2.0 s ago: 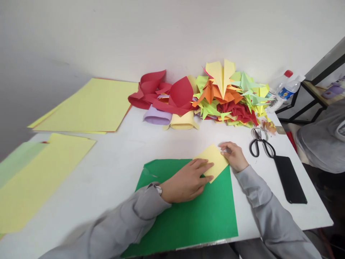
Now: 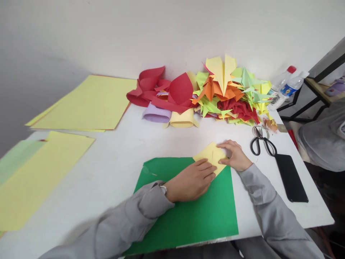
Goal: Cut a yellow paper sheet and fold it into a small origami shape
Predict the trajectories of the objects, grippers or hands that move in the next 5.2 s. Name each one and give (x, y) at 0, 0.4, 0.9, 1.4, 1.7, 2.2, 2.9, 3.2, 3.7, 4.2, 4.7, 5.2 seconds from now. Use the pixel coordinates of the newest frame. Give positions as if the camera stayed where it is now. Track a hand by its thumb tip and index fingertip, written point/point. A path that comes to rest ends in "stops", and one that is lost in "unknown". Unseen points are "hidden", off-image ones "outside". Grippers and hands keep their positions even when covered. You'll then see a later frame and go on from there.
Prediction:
right hand: (218, 161)/(216, 148) (222, 153)/(219, 147) (224, 149)/(220, 149) (217, 162)/(216, 147) (217, 166)/(215, 148) (216, 170)/(215, 148) (216, 169)/(214, 149) (215, 171)/(214, 149) (214, 175)/(213, 149) (213, 176)/(213, 150) (214, 176)/(213, 150) (215, 171)/(213, 151)

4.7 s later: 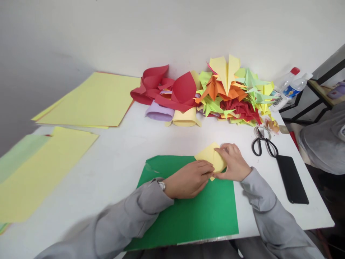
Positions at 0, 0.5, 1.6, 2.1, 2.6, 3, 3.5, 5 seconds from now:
right hand: (215, 176)/(215, 149) (216, 170)/(215, 151) (217, 162)/(216, 148) (220, 151)/(218, 146) (214, 166)/(215, 147) (220, 159)/(218, 143) (227, 153)/(218, 147) (216, 170)/(216, 145)

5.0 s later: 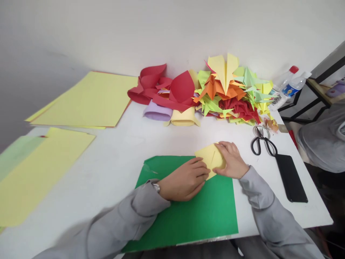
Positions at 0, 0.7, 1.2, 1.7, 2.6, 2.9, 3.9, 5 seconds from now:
small folded yellow paper: (211, 159) (208, 159) (208, 160) (210, 160) (206, 161) (206, 163) stops
left hand: (205, 183)/(209, 183) (205, 180)/(210, 181) (205, 180)/(210, 182) (207, 181)/(211, 180) (199, 165)/(200, 162) (198, 165)/(201, 163) (196, 162)/(203, 150) (200, 168)/(205, 154)
right hand: (215, 170)/(215, 145) (210, 175)/(212, 148) (204, 184)/(210, 149) (224, 153)/(217, 144) (214, 160)/(214, 148) (217, 161)/(210, 146) (214, 168)/(202, 162) (210, 170)/(205, 166)

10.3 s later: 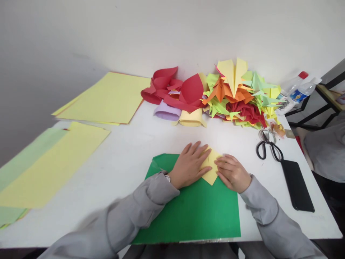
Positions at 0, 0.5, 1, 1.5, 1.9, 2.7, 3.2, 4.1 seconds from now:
left hand: (211, 167)/(212, 151) (210, 165)/(212, 152) (210, 165)/(212, 152) (211, 165)/(211, 152) (211, 165)/(209, 150) (210, 167)/(211, 157) (210, 167)/(212, 159) (210, 169)/(211, 160)
right hand: (218, 173)/(214, 172) (215, 168)/(210, 163) (211, 168)/(207, 159) (212, 162)/(207, 160) (212, 163)/(207, 160) (213, 162)/(208, 157) (209, 162)/(206, 152) (214, 157)/(211, 148)

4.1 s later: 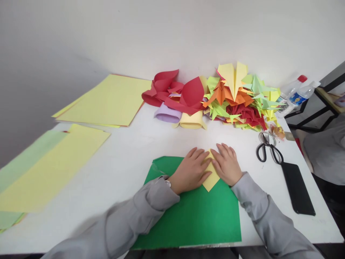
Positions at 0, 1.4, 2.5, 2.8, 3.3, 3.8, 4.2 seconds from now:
small folded yellow paper: (210, 170) (212, 173) (213, 164) stops
left hand: (211, 171)/(211, 162) (208, 174)/(213, 172) (208, 180)/(214, 181) (207, 179)/(214, 178) (209, 186)/(212, 181) stops
right hand: (215, 159)/(211, 151) (218, 163)/(216, 153) (216, 172)/(215, 153) (215, 173)/(216, 151) (217, 170)/(216, 148) (218, 167)/(217, 147) (220, 163)/(218, 147)

